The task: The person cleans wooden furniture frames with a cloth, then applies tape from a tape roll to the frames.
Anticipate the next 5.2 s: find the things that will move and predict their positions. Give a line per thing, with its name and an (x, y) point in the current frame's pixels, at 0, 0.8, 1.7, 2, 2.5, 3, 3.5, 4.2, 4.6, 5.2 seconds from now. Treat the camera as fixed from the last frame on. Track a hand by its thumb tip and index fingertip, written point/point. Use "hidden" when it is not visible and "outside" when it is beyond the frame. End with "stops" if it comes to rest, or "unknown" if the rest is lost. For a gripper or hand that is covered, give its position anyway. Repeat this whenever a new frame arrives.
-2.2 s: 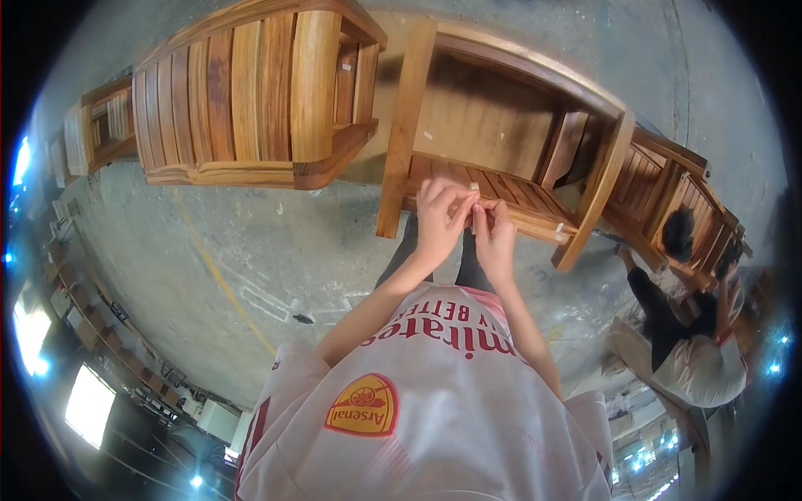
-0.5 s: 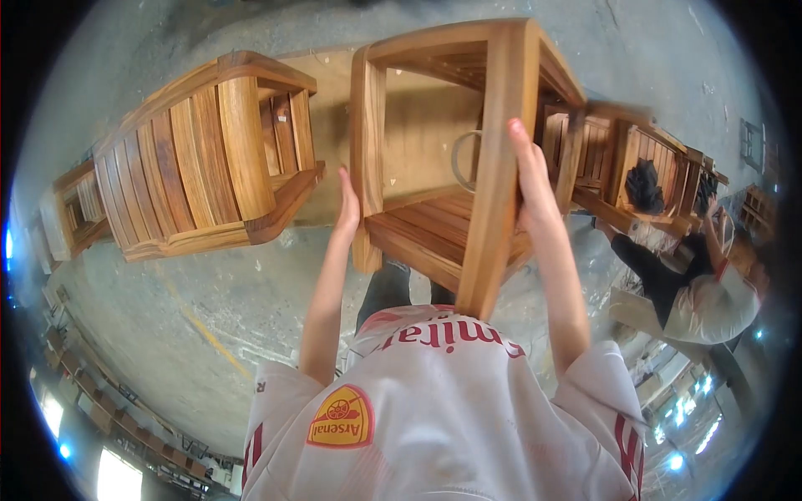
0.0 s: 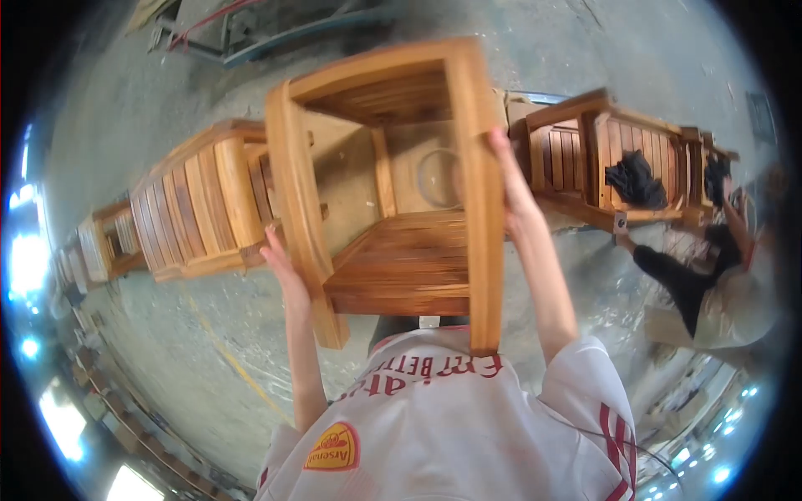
wooden slatted bench frame: (388, 200) (423, 191) (423, 191) (423, 191) (423, 191) (423, 191) (449, 195) (405, 173) (412, 174) (425, 177)
masking tape roll: (444, 178) hidden (531, 245) (536, 248) (530, 247) (531, 246) (530, 214) (490, 213) (480, 215) (496, 214)
left hand: (261, 249)/(267, 227) (508, 85)/(499, 60) (480, 92)/(503, 91) (486, 84)/(512, 93) (521, 83)/(519, 79) (493, 90)/(491, 87) (548, 90)/(551, 60) (487, 73)/(482, 66) (463, 81)/(463, 80) (463, 73)/(495, 74)
right hand: (497, 127)/(461, 148) (528, 163)/(506, 169) (533, 240)/(527, 239) (539, 244)/(533, 243) (533, 243)/(527, 241) (533, 243)/(528, 241) (529, 214)/(524, 202) (474, 230)/(482, 204) (459, 235)/(473, 207) (480, 224)/(488, 204)

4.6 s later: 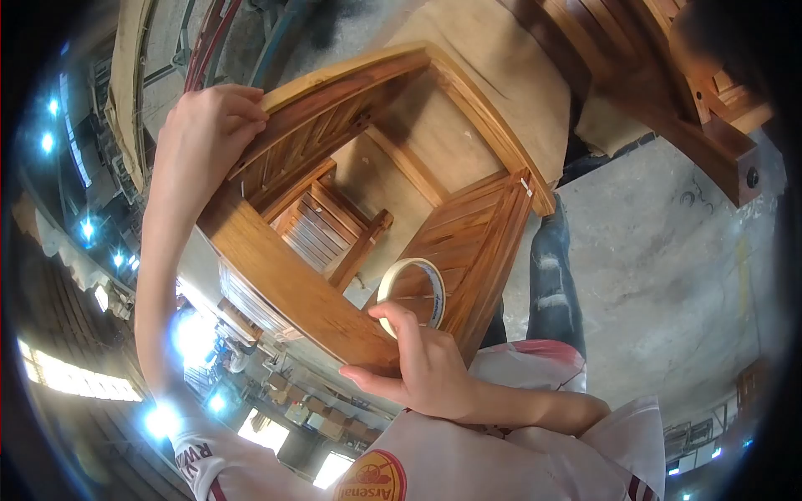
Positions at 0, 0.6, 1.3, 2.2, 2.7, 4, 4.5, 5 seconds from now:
wooden slatted bench frame: (370, 207) (376, 207) (430, 202) stops
masking tape roll: (411, 297) (427, 295) (546, 227) (412, 395) (324, 412) (485, 295) (475, 325) (518, 478)
left hand: (251, 120)/(257, 111) (252, 99)/(296, 32) (457, 60)/outside (423, 462)/(398, 458) (344, 447)/(333, 442) (425, 76)/(421, 76) (341, 80)/(351, 69) (476, 463)/(475, 438)
right hand: (347, 376)/(377, 306) (357, 368)/(392, 299) (541, 253)/(537, 221) (488, 416)/(483, 401) (390, 437)/(390, 442) (441, 348)/(481, 348) (502, 365)/(495, 336) (532, 490)/(525, 480)

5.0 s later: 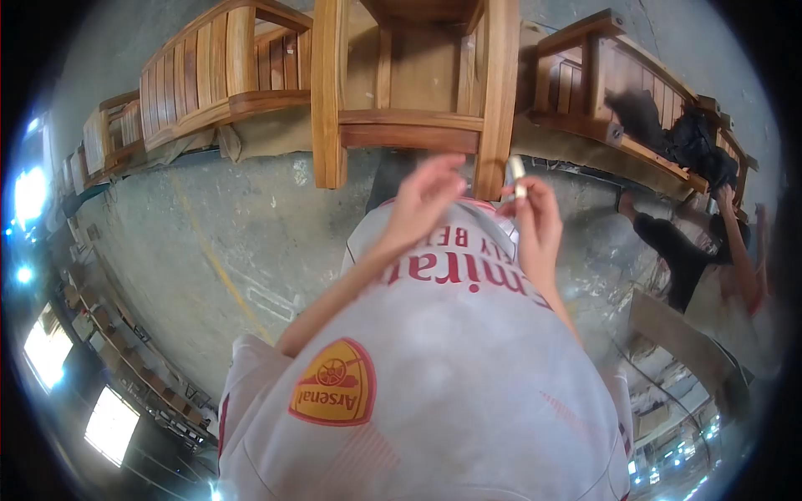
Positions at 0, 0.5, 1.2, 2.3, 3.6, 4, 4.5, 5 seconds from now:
masking tape roll: (515, 178) (494, 231) (518, 239) (557, 189) (349, 193) (330, 193) (335, 185) (355, 198)
left hand: (462, 187)/(463, 164) (488, 249)/(491, 231) (499, 252)/(504, 242) (479, 232)/(503, 192) (324, 213)/(321, 205) (314, 209)/(308, 202) (315, 170)/(313, 164) (326, 166)/(298, 121)
right hand: (522, 198)/(520, 182) (496, 257)/(495, 239) (510, 254)/(520, 229) (563, 195)/(560, 191) (349, 209)/(351, 204) (331, 211)/(331, 207) (332, 207)/(335, 206) (353, 215)/(355, 215)

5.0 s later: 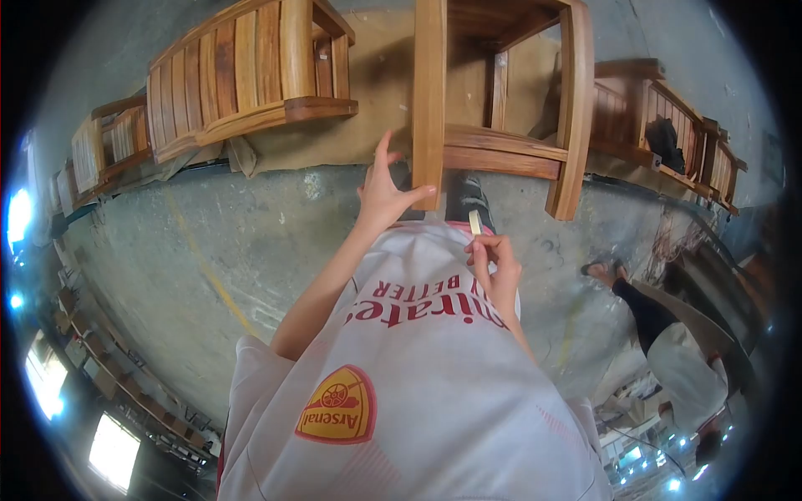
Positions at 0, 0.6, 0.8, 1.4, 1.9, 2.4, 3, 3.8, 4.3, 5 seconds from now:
wooden slatted bench frame: (501, 100) (501, 100) (501, 100) (501, 100) (501, 100) (501, 100) (502, 79) (534, 112) (520, 91) (483, 77)
masking tape roll: (477, 227) (472, 211) (474, 196) (487, 173) (490, 172) (514, 91) (543, 64) (569, 42) (601, 58) (619, 70)
left hand: (434, 190)/(391, 137) (429, 190)/(413, 147) (421, 179)/(407, 137) (467, 203)/(472, 191) (467, 192)/(460, 187) (266, 142)/(268, 130) (299, 176)/(301, 167) (410, 55)/(416, 71) (378, 24)/(373, 41) (363, 22)/(343, 33)
right hand: (476, 244)/(479, 244) (473, 235)/(472, 226) (472, 225)/(470, 210) (480, 215)/(489, 177) (475, 200)/(479, 194) (505, 99)/(517, 94) (417, 29)/(451, 17) (577, 37)/(587, 34) (631, 54)/(620, 56) (611, 69)/(619, 69)

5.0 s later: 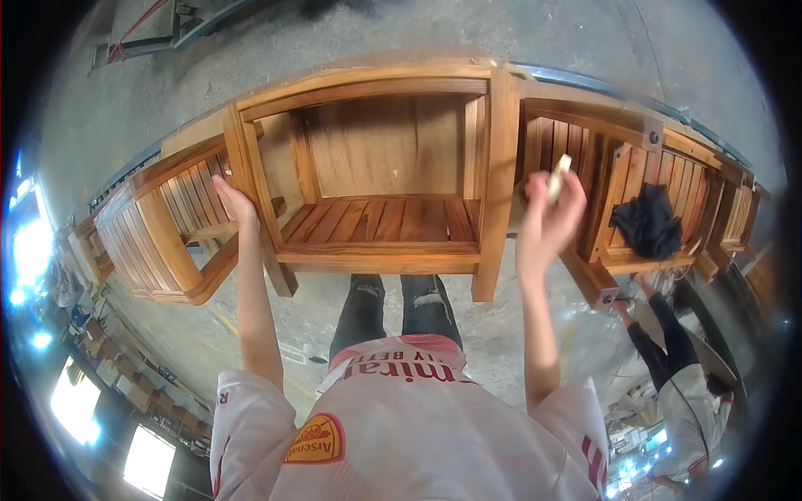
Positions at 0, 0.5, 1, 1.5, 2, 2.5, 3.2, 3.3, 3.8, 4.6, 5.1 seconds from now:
wooden slatted bench frame: (376, 182) (354, 175) stops
masking tape roll: (558, 179) (677, 232) (538, 102) (433, 102) (260, 123) (358, 96) (312, 101) (295, 111) (248, 140) (255, 115) (249, 110)
black cloth: (648, 223) (644, 219) (466, 111) (408, 100) (276, 105) (333, 105) (301, 131) (290, 139) (255, 129) (247, 129) (249, 125)
left hand: (216, 178)/(216, 175) (210, 182)/(210, 182) (221, 168)/(214, 174) (226, 166)/(220, 172) (224, 166)/(220, 170) (229, 165)/(222, 171) (225, 174)/(219, 180) (227, 171)/(221, 178) (224, 166)/(219, 171) stops
right hand: (539, 183)/(559, 173) (658, 210)/(679, 215) (493, 87)/(544, 69) (416, 98)/(432, 73) (249, 138)/(238, 116) (347, 111)/(331, 92) (299, 109)/(299, 92) (283, 115)/(280, 96) (243, 147)/(238, 124) (239, 114)/(253, 106) (237, 123)/(230, 115)

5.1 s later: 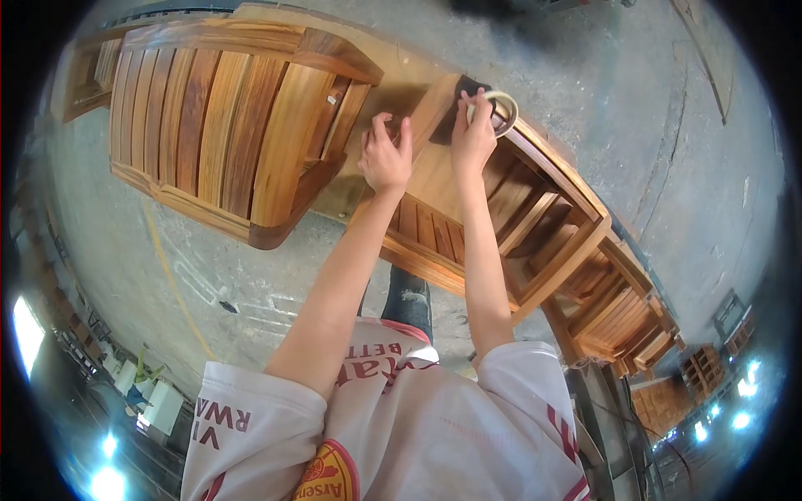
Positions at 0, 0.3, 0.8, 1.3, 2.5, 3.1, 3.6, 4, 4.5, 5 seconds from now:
masking tape roll: (495, 114) (489, 119) (551, 164) (585, 224) (468, 124) (473, 129) (497, 197) (496, 197) (507, 218) (526, 290)
black cloth: (460, 109) (459, 113) (476, 135) (528, 182) (496, 152) (498, 153) (490, 155) (493, 157) (500, 168) (497, 232)
left hand: (409, 121)/(389, 119) (408, 121)/(389, 119) (408, 121)/(388, 121) (410, 122)/(390, 121) (406, 121)/(389, 121) (400, 118)/(385, 104) (490, 99)/(487, 92) (488, 98)/(491, 89) (487, 96)/(484, 89) (490, 113)/(509, 93)
right hand: (464, 104)/(472, 95) (467, 124)/(467, 97) (537, 164)/(531, 144) (573, 224)/(590, 215) (457, 125)/(474, 112) (463, 112)/(480, 122) (484, 176)/(500, 187) (482, 177)/(499, 188) (506, 197)/(522, 208) (531, 273)/(550, 285)

